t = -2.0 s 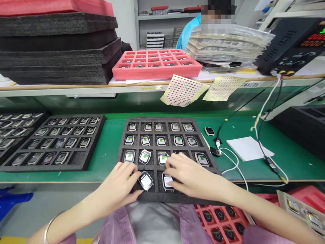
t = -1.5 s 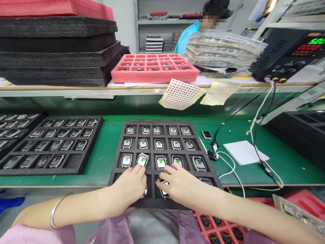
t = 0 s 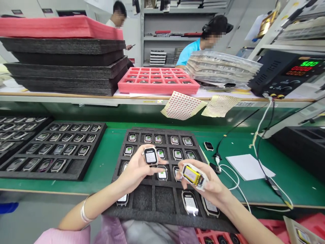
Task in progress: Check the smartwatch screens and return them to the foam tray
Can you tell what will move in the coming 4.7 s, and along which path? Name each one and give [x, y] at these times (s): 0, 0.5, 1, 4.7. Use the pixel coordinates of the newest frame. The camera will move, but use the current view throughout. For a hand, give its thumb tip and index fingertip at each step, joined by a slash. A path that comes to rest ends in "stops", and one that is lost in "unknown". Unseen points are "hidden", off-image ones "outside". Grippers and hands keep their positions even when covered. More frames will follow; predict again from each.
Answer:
silver smartwatch: [151, 157] [151, 160] [154, 162] [153, 168]
silver smartwatch: [194, 176] [177, 173] [180, 171] [180, 158]
left hand: [157, 168]/[155, 147] [155, 156]/[158, 151] [157, 168]/[159, 150] [152, 163]/[158, 137]
right hand: [205, 184]/[181, 163] [173, 186]/[170, 162] [179, 165]/[173, 159] [180, 161]/[174, 143]

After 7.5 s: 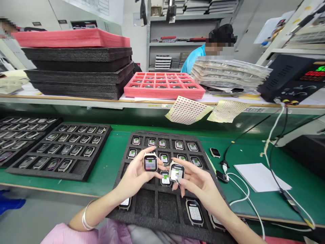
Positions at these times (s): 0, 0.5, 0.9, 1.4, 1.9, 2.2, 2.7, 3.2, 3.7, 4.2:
silver smartwatch: [150, 163] [151, 164] [151, 166] [149, 167] [150, 167] [147, 176] [143, 203] [147, 207] [150, 211] [150, 211]
silver smartwatch: [177, 173] [177, 174] [177, 174] [176, 176] [173, 177] [165, 195] [166, 209] stops
silver smartwatch: [194, 212] [194, 212] [194, 212] [194, 212] [194, 212] [194, 212] [194, 212] [202, 223] [198, 220] [200, 184]
silver smartwatch: [217, 221] [217, 221] [217, 221] [217, 221] [217, 221] [219, 221] [221, 222] [224, 222] [243, 229] [247, 196]
left hand: [158, 169]/[157, 147] [158, 172]/[156, 146] [159, 172]/[158, 149] [154, 165]/[155, 150] [158, 171]/[152, 146] [155, 187]/[150, 156] [144, 214]/[152, 194] [199, 227]/[194, 208] [192, 228]/[196, 212] [201, 201]/[196, 178]
right hand: [177, 177]/[172, 158] [178, 179]/[172, 159] [179, 175]/[172, 161] [180, 177]/[170, 162] [172, 190]/[167, 162] [167, 209]/[156, 181] [202, 216]/[194, 206] [220, 235]/[215, 211] [236, 242]/[219, 213] [223, 204]/[219, 178]

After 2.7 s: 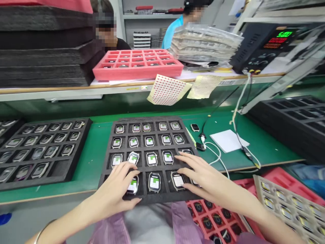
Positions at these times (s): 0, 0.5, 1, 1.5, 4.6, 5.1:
silver smartwatch: [178, 180] [187, 187] [185, 186] [186, 157] hidden hidden
silver smartwatch: [201, 182] [203, 182] [218, 184] [222, 158] hidden [275, 149]
left hand: [135, 193]/[141, 174] [184, 190]/[180, 176] [178, 192]/[181, 179] [183, 170]/[178, 151] unknown
right hand: [186, 182]/[179, 175] [200, 191]/[196, 175] [211, 193]/[199, 175] [201, 168]/[198, 147] unknown

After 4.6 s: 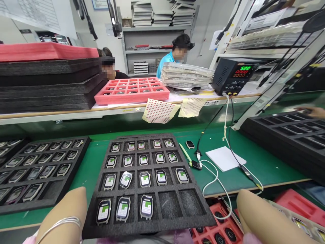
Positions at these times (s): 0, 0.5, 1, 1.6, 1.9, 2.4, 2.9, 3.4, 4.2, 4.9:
silver smartwatch: hidden hidden [127, 163] [148, 171] [145, 169] [144, 171] [144, 170] [145, 171] [147, 173] [169, 209]
silver smartwatch: hidden [198, 162] [165, 161] [170, 166] [167, 166] [167, 170] [165, 170] [165, 170] [169, 171] [192, 206]

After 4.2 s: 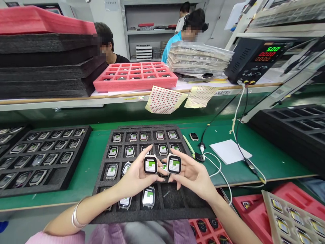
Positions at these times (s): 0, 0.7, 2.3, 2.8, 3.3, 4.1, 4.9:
silver smartwatch: [150, 165] [170, 198] [29, 167] stops
silver smartwatch: [174, 165] [196, 199] [49, 167] stops
black foam tray of smartwatches: [147, 162] [147, 162] [3, 152] [21, 141] stops
black watch charger with white cable: [199, 157] [199, 157] [199, 157] [199, 157] [199, 157] [152, 137] [115, 140]
left hand: [161, 175]/[154, 145] [179, 213]/[180, 190] unknown
right hand: [173, 174]/[171, 149] [202, 214]/[191, 188] [54, 155]/[55, 150] [165, 143]/[163, 140] [208, 155]/[209, 152] [159, 140]/[158, 142] [124, 131]/[123, 129]

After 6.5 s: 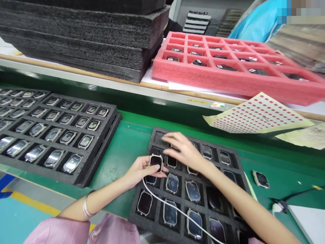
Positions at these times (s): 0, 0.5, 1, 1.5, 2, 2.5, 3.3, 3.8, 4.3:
black watch charger with white cable: [155, 167] [155, 170] [159, 180] [158, 175] [159, 176] [159, 170] [163, 171] [162, 174] [159, 175]
dark-screen smartwatch: [156, 163] [156, 166] [160, 176] [160, 171] [161, 172] [164, 151] [158, 147] stops
dark-screen smartwatch: [175, 146] [175, 146] [175, 146] [175, 146] [175, 146] [175, 146] [171, 149] [164, 173] [160, 172]
left hand: [161, 165]/[164, 164] [162, 168]/[164, 167] [163, 178]/[171, 182] [165, 175]/[165, 175] [166, 176]/[164, 175] [170, 184]/[164, 174] [172, 183]/[170, 174] [171, 182]/[169, 175] [168, 177]/[165, 175]
right hand: [164, 150]/[162, 139] [171, 145]/[172, 137] [165, 178]/[159, 166] [159, 184]/[156, 160] [161, 181]/[157, 162] [160, 158]/[159, 144] [171, 155]/[172, 147] [168, 182]/[163, 168] [163, 179]/[160, 165]

